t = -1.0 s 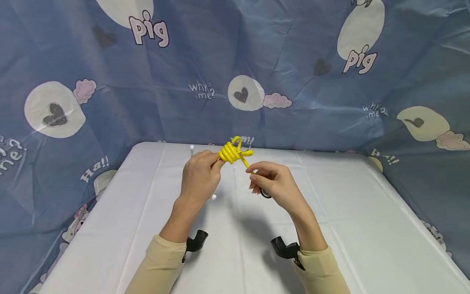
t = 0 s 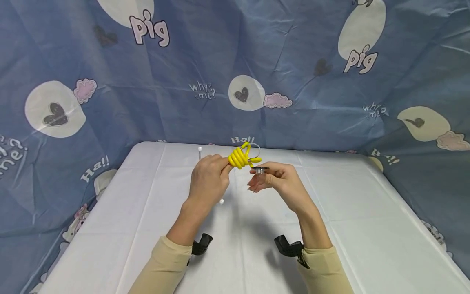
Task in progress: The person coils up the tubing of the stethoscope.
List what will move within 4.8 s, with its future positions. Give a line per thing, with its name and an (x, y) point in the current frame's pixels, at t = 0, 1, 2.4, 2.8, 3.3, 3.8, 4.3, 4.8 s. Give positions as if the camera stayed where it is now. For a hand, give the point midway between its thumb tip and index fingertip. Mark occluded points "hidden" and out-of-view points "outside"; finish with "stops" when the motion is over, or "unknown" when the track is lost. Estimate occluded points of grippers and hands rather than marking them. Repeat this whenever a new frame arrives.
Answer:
yellow stethoscope: (239, 158) (248, 162) (254, 165) (258, 169) (255, 168) (262, 175) (263, 174) (260, 171)
left hand: (227, 166) (235, 169) (241, 170) (244, 173) (242, 172) (247, 178) stops
right hand: (249, 175) (264, 155) (266, 157) (266, 162) (261, 158) (265, 174) (266, 171) (266, 165)

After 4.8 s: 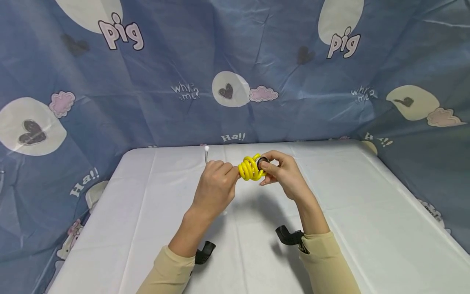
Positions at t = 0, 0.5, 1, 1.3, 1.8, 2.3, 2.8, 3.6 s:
yellow stethoscope: (248, 169) (249, 168) (247, 167) (246, 169) (244, 170) (244, 173) (245, 176) (238, 192)
left hand: (233, 174) (236, 173) (234, 173) (231, 175) (228, 173) (229, 176) (231, 180) (226, 194)
right hand: (254, 162) (256, 160) (255, 159) (253, 161) (252, 163) (251, 166) (251, 169) (244, 187)

